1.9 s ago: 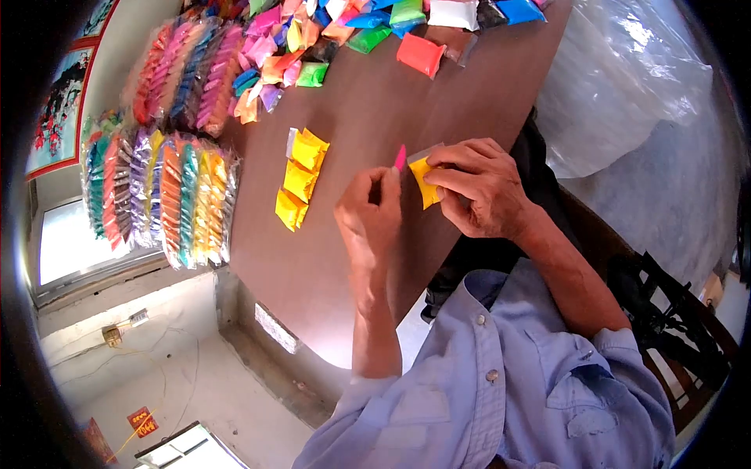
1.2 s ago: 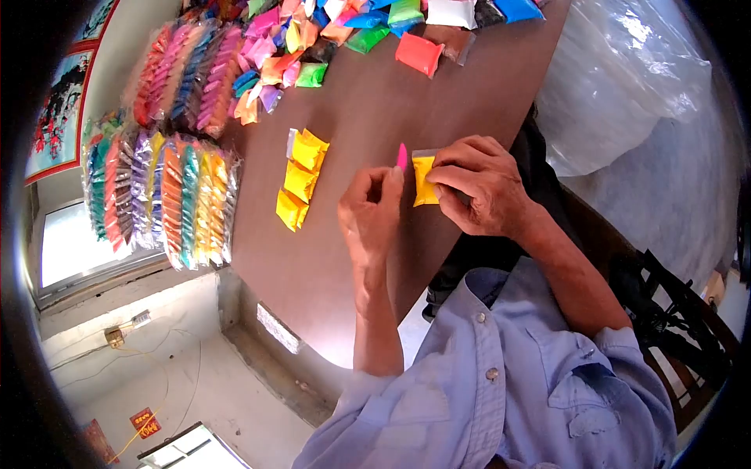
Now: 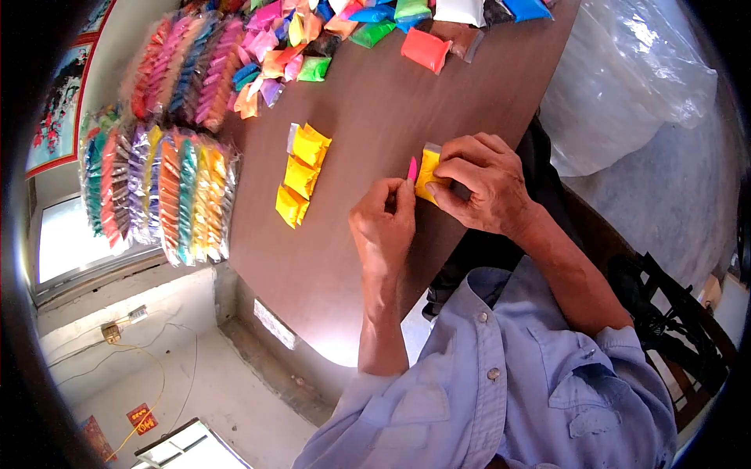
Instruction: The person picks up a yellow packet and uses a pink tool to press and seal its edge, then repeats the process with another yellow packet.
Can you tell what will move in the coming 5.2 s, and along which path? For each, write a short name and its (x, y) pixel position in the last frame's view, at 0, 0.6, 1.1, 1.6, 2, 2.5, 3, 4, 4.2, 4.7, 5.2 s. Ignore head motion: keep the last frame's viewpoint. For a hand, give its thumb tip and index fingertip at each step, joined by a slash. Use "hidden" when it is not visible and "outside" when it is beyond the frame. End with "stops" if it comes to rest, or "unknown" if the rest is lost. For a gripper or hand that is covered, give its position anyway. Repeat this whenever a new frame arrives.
pink plastic tool: (412, 174) (421, 184) (402, 173) (406, 178) (420, 189) (396, 179) (415, 183) (402, 182) (394, 182) (413, 178) (407, 176)
left hand: (409, 181)/(404, 183) (417, 194)/(411, 196) (403, 184)/(397, 187) (408, 188)/(402, 192) (420, 201)/(414, 202) (396, 188)/(391, 190) (413, 193)/(408, 195) (403, 191)/(397, 195) (396, 192)/(391, 196) (412, 188)/(406, 192) (398, 184)/(392, 186)

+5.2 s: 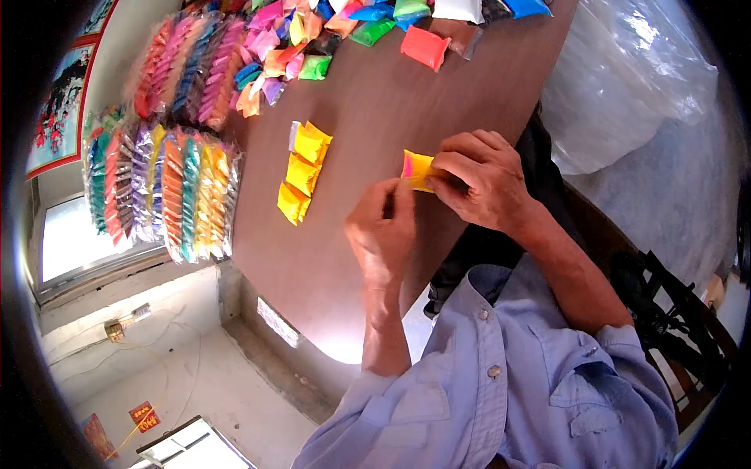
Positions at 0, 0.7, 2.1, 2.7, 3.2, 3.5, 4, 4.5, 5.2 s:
yellow packet: (424, 171) (421, 169) (421, 174) (419, 172) (420, 169) (419, 169) (416, 172) (405, 169) (390, 173)
pink plastic tool: (407, 172) (425, 165) (400, 176) (404, 181) (427, 187) (381, 187) (420, 188) (361, 205) (297, 230)
left hand: (398, 180)/(392, 182) (413, 178)/(409, 178) (399, 189)/(394, 190) (401, 192)/(398, 193) (424, 200)/(420, 201) (381, 198)/(376, 202) (417, 200)/(413, 202) (359, 215)/(359, 220) (296, 239)/(299, 242)
right hand: (435, 181)/(442, 167) (436, 179)/(442, 169) (435, 179)/(441, 171) (436, 176)/(441, 170) (441, 177)/(445, 169) (440, 175)/(445, 171) (435, 167)/(427, 156) (440, 175)/(440, 164) (414, 191)/(404, 167)

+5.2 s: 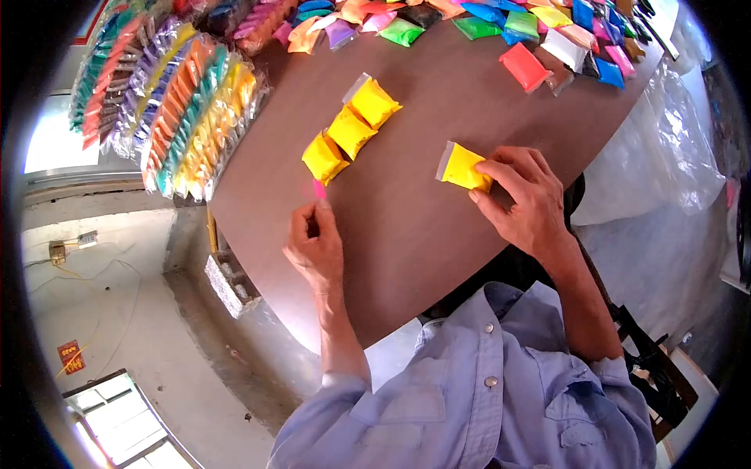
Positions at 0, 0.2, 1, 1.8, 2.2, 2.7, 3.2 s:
yellow packet: (465, 168) (457, 174) (441, 184) (351, 196) (350, 194) (350, 196) (355, 189)
pink plastic tool: (320, 193) (391, 195) (312, 191) (283, 186) stops
left hand: (318, 203)/(317, 208) (388, 210)/(382, 211) (312, 205)/(311, 210) (282, 192)/(288, 196) stops
right hand: (480, 193)/(484, 167) (473, 198)/(479, 173) (460, 208)/(465, 183) (369, 234)/(360, 205) (370, 229)/(358, 208) (368, 231)/(355, 205) (366, 238)/(358, 212)

